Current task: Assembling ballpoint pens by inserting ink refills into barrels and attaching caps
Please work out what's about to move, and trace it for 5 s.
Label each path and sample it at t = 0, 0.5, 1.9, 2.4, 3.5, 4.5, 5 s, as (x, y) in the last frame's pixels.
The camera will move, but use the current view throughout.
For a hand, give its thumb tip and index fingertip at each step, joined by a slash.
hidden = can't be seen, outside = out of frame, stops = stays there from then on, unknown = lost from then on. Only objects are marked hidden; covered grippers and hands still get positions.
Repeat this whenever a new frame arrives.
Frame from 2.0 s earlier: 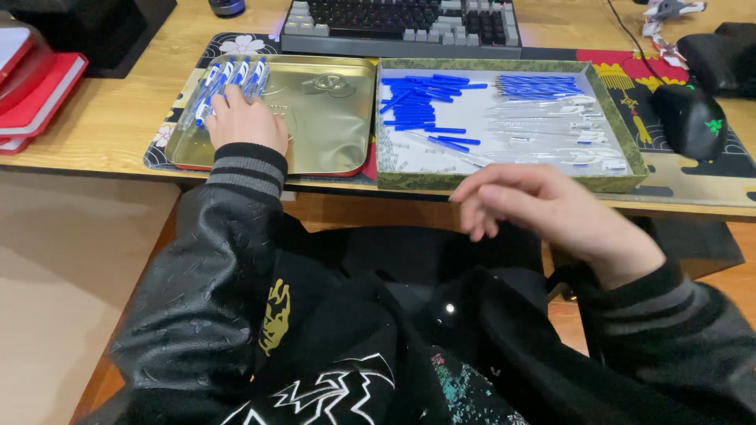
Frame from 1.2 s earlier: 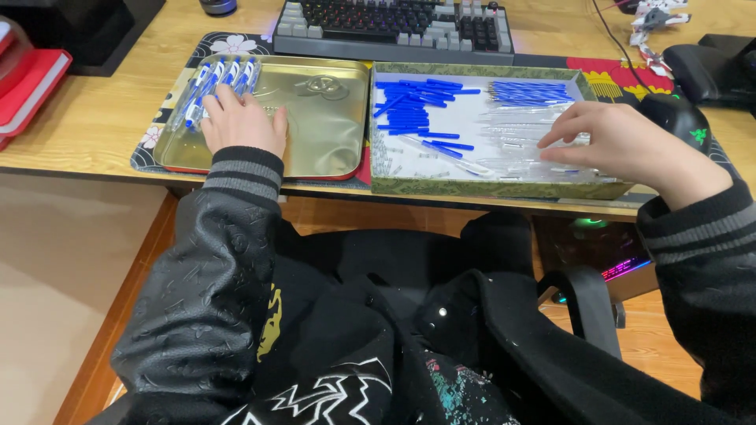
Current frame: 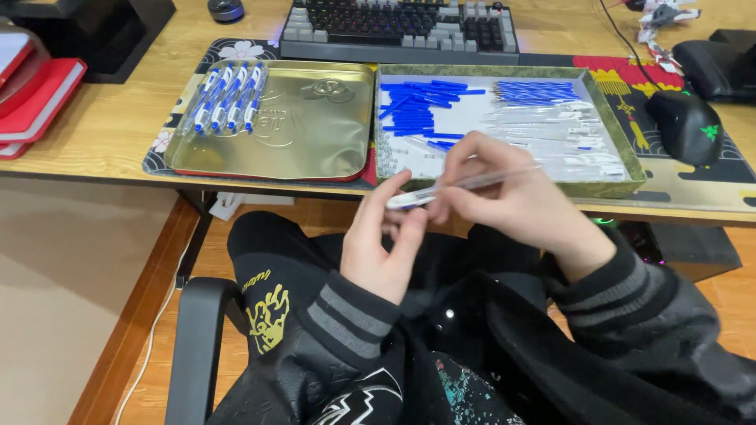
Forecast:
clear pen barrel with white clip: (455, 187) (383, 173) (402, 222) (402, 225) (370, 192) (374, 199) (387, 202)
left hand: (415, 210)/(407, 175) (348, 193)/(351, 169) (384, 210)/(394, 193) (382, 205)/(393, 192) (373, 190)/(375, 173) (381, 195)/(388, 186) (384, 199)/(396, 192)
right hand: (445, 191)/(451, 180) (403, 162)/(393, 159) (398, 164)/(396, 167) (395, 167)/(397, 167) (385, 186)/(380, 182) (375, 192)/(365, 179) (520, 78)/(528, 85)

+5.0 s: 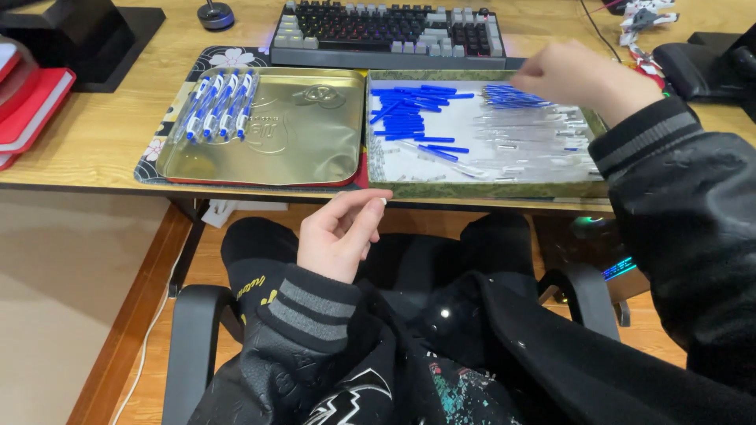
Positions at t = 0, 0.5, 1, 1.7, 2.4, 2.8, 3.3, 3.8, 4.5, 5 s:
clear pen barrel with white clip: (380, 205) (380, 207) (376, 206) (363, 228) (369, 227) (372, 227) (370, 228) (370, 228) (367, 231) (376, 232)
thin blue ink refill: hidden hidden (485, 116) (432, 181) (411, 192) hidden hidden hidden hidden hidden
blue plastic pen cap tube: hidden hidden hidden hidden hidden hidden (394, 127) (387, 111) (423, 192) (421, 194)
left hand: (377, 203)/(389, 195) (378, 204)/(390, 198) (375, 202)/(387, 198) (393, 211)/(383, 208) (402, 216)/(390, 208) (400, 218)/(396, 211) (396, 219)/(395, 215) (397, 219)/(396, 215) (394, 213)/(399, 190) (403, 218)/(407, 204)
right hand: (508, 82)/(516, 89) (534, 93)/(529, 99) (453, 127)/(453, 133) (438, 170)/(432, 172) (389, 205)/(373, 198) (389, 128)/(383, 123) (397, 131)/(398, 129) (403, 105)/(403, 100) (408, 194)/(398, 205) (409, 201)/(404, 206)

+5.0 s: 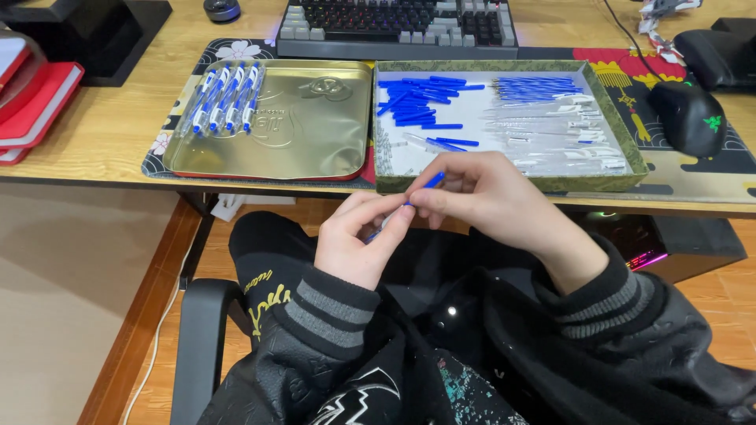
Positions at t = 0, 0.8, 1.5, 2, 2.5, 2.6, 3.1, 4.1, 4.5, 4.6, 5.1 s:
clear pen barrel with white clip: (380, 227) (382, 223) (391, 217) (420, 211) (436, 224) (445, 222) (439, 216) (298, 105) (308, 115) (303, 108) (261, 94)
left hand: (408, 212)/(413, 198) (406, 213)/(411, 207) (401, 205)/(374, 169) (404, 211)/(419, 222) (432, 225)/(441, 228) (435, 224)/(443, 228) (423, 225)/(431, 219) (293, 117)/(296, 106) (300, 128)/(302, 128) (302, 127)/(299, 124) (277, 115)/(268, 112)
right hand: (414, 196)/(409, 200) (417, 207)/(391, 203) (416, 226)/(385, 214) (445, 193)/(438, 156) (436, 206)/(442, 117) (426, 214)/(429, 128) (438, 199)/(419, 159) (442, 190)/(412, 172) (429, 202)/(400, 190) (431, 203)/(401, 192) (430, 206)/(401, 197)

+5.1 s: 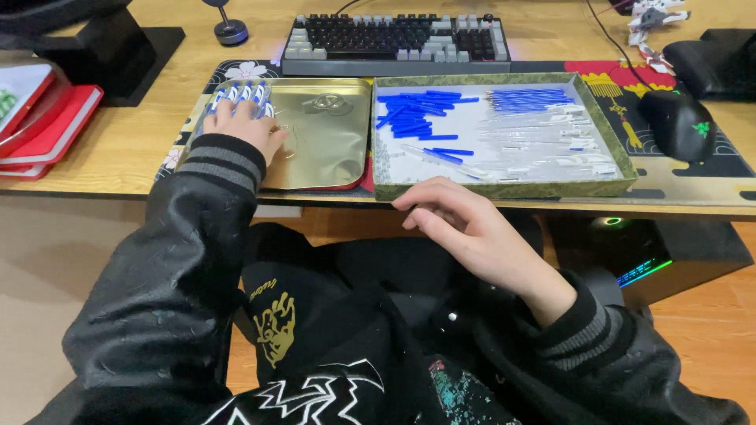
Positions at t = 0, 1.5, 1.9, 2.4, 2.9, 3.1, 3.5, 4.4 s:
clear pen barrel with white clip: hidden hidden hidden hidden hidden hidden (533, 146) (433, 177)
left hand: (282, 130)/(274, 128) (288, 126)/(275, 115) (289, 122)/(275, 112) (293, 122)/(275, 109) (300, 122)/(276, 119) (303, 125)/(278, 121) (311, 119)/(289, 106) (412, 224)/(401, 204)
right hand: (423, 212)/(396, 204) (494, 156)/(479, 150) (513, 165)/(510, 150) (514, 173)/(511, 168) (519, 169)/(521, 162) (523, 167)/(523, 164) (521, 152)/(523, 151) (676, 92)/(672, 87)

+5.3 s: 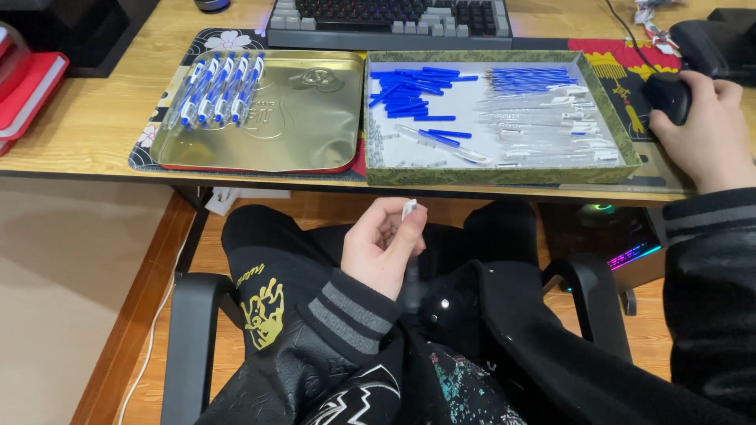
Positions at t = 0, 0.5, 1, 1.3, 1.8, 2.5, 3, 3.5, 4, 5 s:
clear pen barrel with white clip: (411, 242) (418, 228) (421, 231) (425, 231) (426, 231) (426, 228) (424, 227) (416, 231) (374, 218) (369, 214)
left hand: (422, 211)/(423, 215) (435, 223)/(435, 223) (437, 224)/(444, 224) (437, 225)/(447, 223) (434, 223)/(449, 222) (436, 228)/(444, 222) (435, 226)/(443, 223) (429, 230)/(435, 219) (392, 201)/(405, 198) (397, 204)/(395, 194)
right hand: (657, 110)/(687, 73) (658, 111)/(685, 76) (657, 110)/(685, 75) (656, 110)/(685, 75) (658, 110)/(684, 76) (391, 158)/(389, 160) (393, 163)/(395, 164) (394, 162)/(409, 156) (404, 181)/(398, 180) (385, 206)/(385, 204)

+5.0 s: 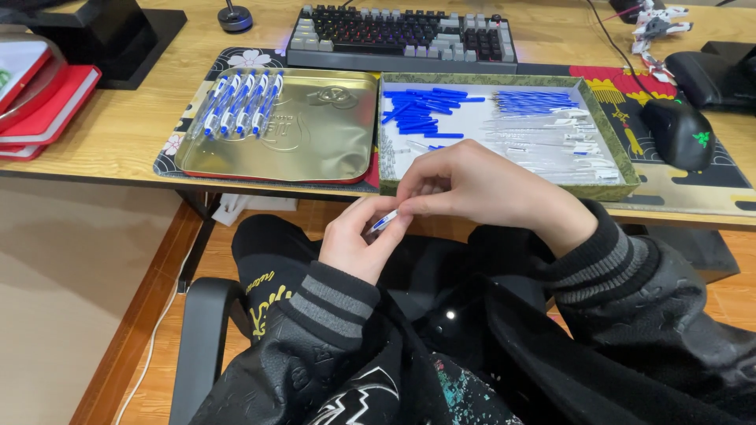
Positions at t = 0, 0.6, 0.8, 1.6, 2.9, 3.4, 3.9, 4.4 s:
clear pen barrel with white clip: (382, 223) (392, 225) (394, 226) (395, 228) (398, 226) (394, 225) (386, 223) (387, 221)
thin blue ink refill: hidden hidden hidden (532, 110) (443, 205) hidden hidden hidden
left hand: (409, 214)/(407, 205) (414, 219)/(421, 213) (416, 221)/(422, 217) (416, 221)/(423, 218) (417, 222)/(419, 211) (413, 219)/(411, 221) (406, 218)/(404, 219) (408, 217)/(405, 216)
right hand: (399, 214)/(399, 212) (477, 114)/(478, 116) (525, 103)/(526, 102) (547, 102)/(543, 113) (443, 197)/(436, 211) (403, 116)/(403, 122) (413, 127)/(416, 125) (417, 110)/(407, 104)

